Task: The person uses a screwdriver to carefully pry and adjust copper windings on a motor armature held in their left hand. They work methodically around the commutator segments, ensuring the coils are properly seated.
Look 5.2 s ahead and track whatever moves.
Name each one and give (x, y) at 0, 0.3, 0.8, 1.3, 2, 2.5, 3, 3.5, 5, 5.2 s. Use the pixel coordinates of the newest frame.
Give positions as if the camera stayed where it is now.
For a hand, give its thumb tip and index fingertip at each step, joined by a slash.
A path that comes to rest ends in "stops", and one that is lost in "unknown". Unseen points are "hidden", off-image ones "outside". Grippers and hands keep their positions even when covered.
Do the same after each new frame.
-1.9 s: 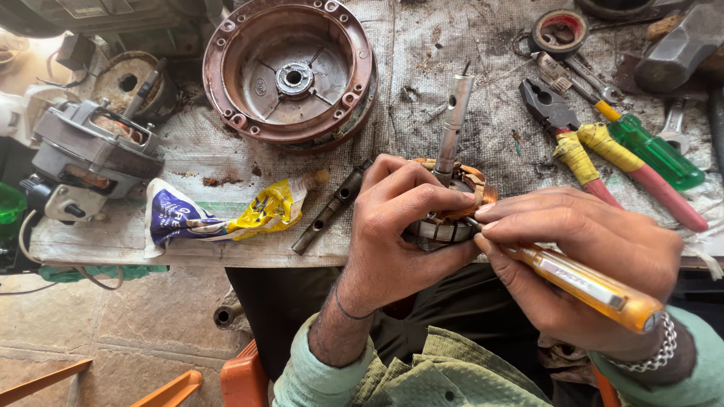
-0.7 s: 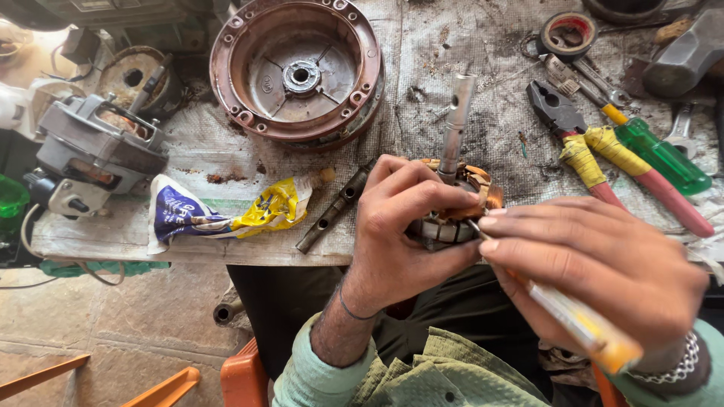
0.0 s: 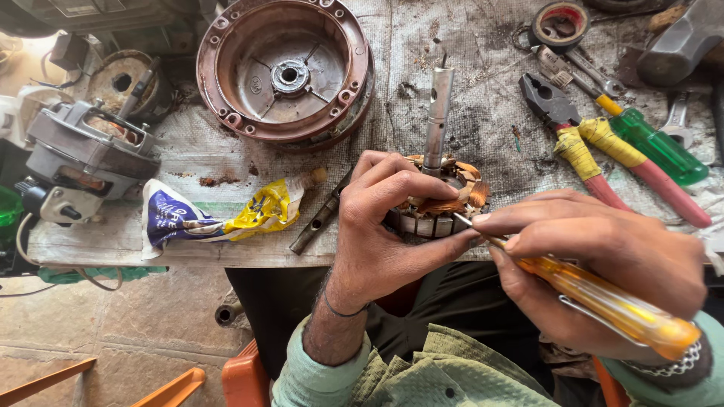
orange-handled tester screwdriver: (577, 283) (574, 282) (563, 302) (548, 288) (526, 286) (526, 278) (527, 277) (506, 285) (621, 294) (612, 287)
left hand: (470, 233)/(449, 199) (471, 232)/(453, 193) (478, 238)/(458, 203) (479, 234)/(468, 201) (474, 236)/(470, 200) (477, 242)/(464, 199) (484, 244)/(473, 197) (474, 235)/(464, 196) (481, 229)/(455, 191) (478, 231)/(447, 190)
right hand: (493, 250)/(518, 224) (497, 250)/(521, 225) (491, 255)/(510, 236) (478, 243)/(498, 226) (465, 240)/(475, 219) (462, 238)/(473, 212) (461, 225)/(476, 208) (454, 248)/(471, 220) (549, 263)/(581, 238) (547, 258)/(567, 231)

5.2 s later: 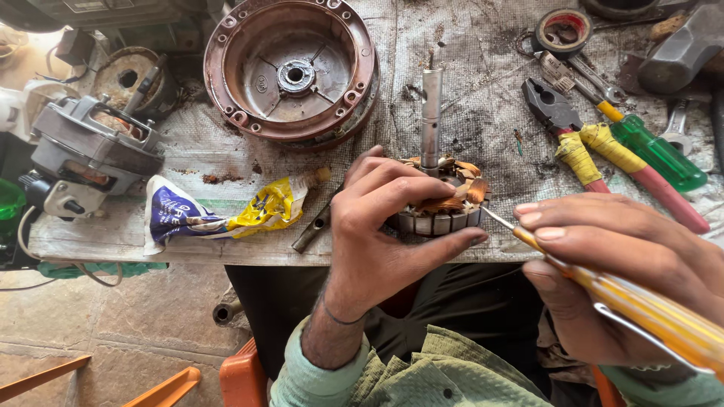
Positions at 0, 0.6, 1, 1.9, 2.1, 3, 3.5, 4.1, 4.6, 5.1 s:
copper-wound motor armature with shaft: (437, 197) (438, 195) (445, 198) (451, 196) (452, 196) (448, 194) (449, 193) (448, 193) (437, 184) (441, 179)
orange-handled tester screwdriver: (611, 291) (586, 280) (590, 271) (565, 292) (582, 271) (553, 289) (559, 278) (548, 280) (616, 314) (641, 279)
left hand: (479, 233)/(449, 192) (479, 236)/(450, 189) (492, 231)/(471, 195) (495, 225)/(481, 189) (501, 225)/(483, 198) (490, 225)/(478, 188) (492, 225)/(483, 182) (487, 223)/(481, 187) (480, 218)/(465, 164) (471, 211)/(440, 137)
right hand: (546, 261)/(567, 234) (515, 250)/(540, 226) (528, 247)/(555, 225) (509, 264)/(525, 228) (514, 244)/(538, 219) (491, 248)/(516, 226) (493, 254)/(510, 223) (487, 244)/(511, 219) (529, 273)/(574, 250) (560, 243)/(600, 218)

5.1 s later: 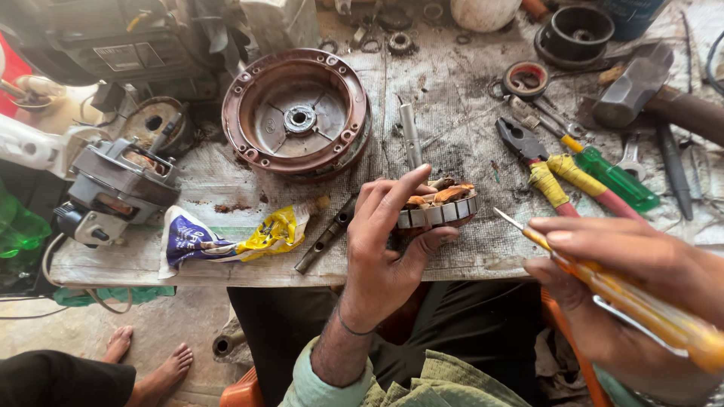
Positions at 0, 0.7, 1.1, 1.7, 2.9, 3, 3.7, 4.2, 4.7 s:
copper-wound motor armature with shaft: (429, 205) (428, 225) (427, 228) (435, 226) (451, 209) (454, 209) (458, 214) (452, 213) (449, 209)
orange-handled tester screwdriver: (611, 289) (579, 299) (551, 298) (564, 273) (591, 243) (588, 243) (589, 250) (584, 264) (577, 253)
left hand: (458, 233)/(426, 168) (440, 276)/(443, 215) (434, 280)/(441, 221) (443, 269)/(450, 222) (476, 245)/(430, 188) (478, 245)/(433, 178) (495, 249)/(465, 193) (488, 247)/(450, 197) (484, 240)/(445, 191)
right hand: (540, 260)/(569, 235) (517, 285)/(538, 243) (500, 284)/(521, 261) (517, 274)/(498, 251) (553, 238)/(545, 211) (545, 233)/(535, 213) (558, 235)/(541, 216) (544, 255)/(536, 226) (537, 246)/(570, 234)

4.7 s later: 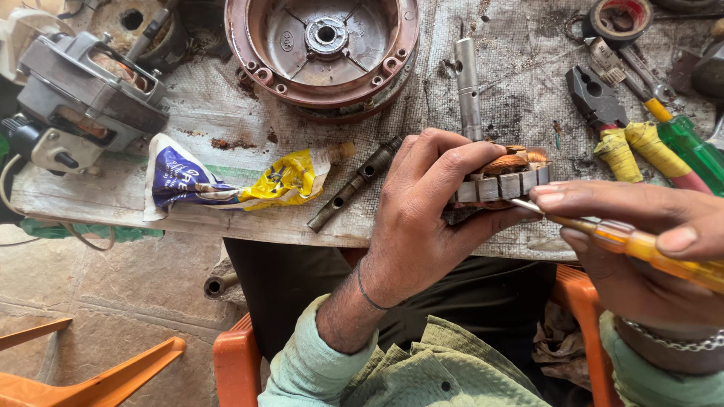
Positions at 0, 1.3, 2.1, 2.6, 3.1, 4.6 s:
orange-handled tester screwdriver: (633, 243) (645, 243) (634, 262) (627, 298) (637, 272) (633, 259)
left hand: (522, 215)/(491, 153) (523, 223)/(494, 159) (521, 231)/(506, 171) (515, 233)/(508, 169) (520, 225)/(517, 156) (521, 230)/(523, 151)
right hand: (579, 227)/(637, 222) (607, 234)/(652, 213) (563, 237)/(602, 239) (558, 257)/(584, 246) (553, 244)/(580, 238) (549, 234)/(585, 221)

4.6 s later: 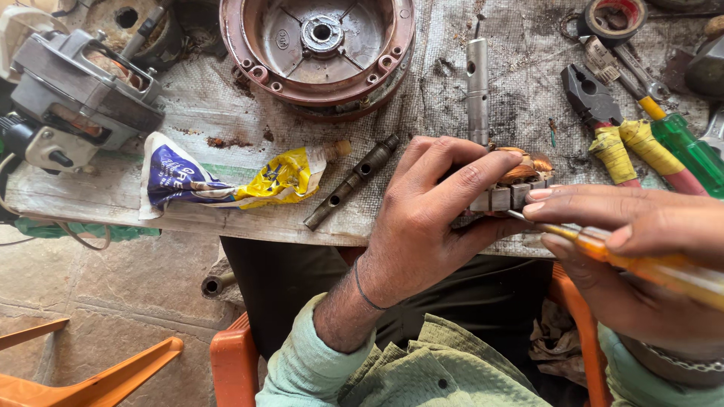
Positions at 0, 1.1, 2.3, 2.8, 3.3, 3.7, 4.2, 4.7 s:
orange-handled tester screwdriver: (628, 256) (604, 314) (631, 259) (634, 284) (625, 289) (640, 270) (644, 249) (627, 286)
left hand: (517, 227)/(518, 149) (503, 223)/(506, 155) (512, 228)/(513, 160) (516, 226)/(508, 159) (512, 224)/(511, 156) (519, 235)/(528, 163) (522, 232)/(513, 165) (511, 231)/(511, 161)
right hand: (544, 232)/(580, 218) (515, 266)/(524, 242) (551, 232)/(592, 208) (573, 261)/(633, 228) (556, 259)/(585, 242) (553, 244)/(564, 212) (581, 240)/(616, 205) (550, 259)/(581, 239)

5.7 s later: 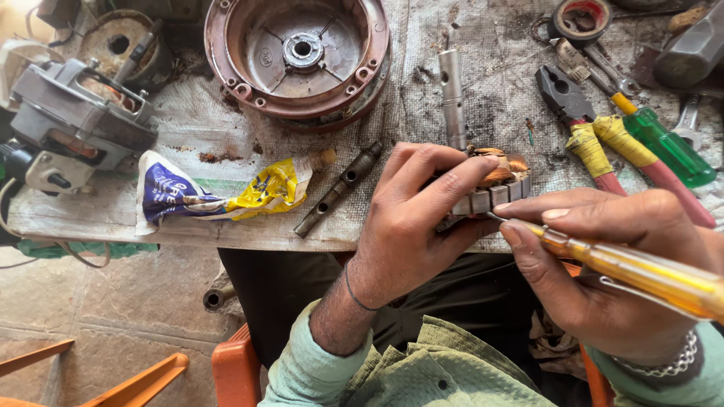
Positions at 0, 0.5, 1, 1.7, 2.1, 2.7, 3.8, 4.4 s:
orange-handled tester screwdriver: (605, 258) (636, 242) (621, 256) (633, 238) (629, 251) (625, 252) (625, 251) (631, 229)
left hand: (492, 224)/(488, 161) (501, 223)/(479, 160) (501, 223)/(478, 157) (503, 230)/(488, 165) (499, 227)/(484, 163) (503, 229)/(485, 159) stops
right hand: (516, 231)/(570, 203) (579, 226)/(619, 193) (543, 233)/(566, 209) (545, 230)/(582, 194) (545, 235)/(568, 204) (553, 237)/(562, 217) (559, 239)/(582, 204) (555, 226)/(576, 192)

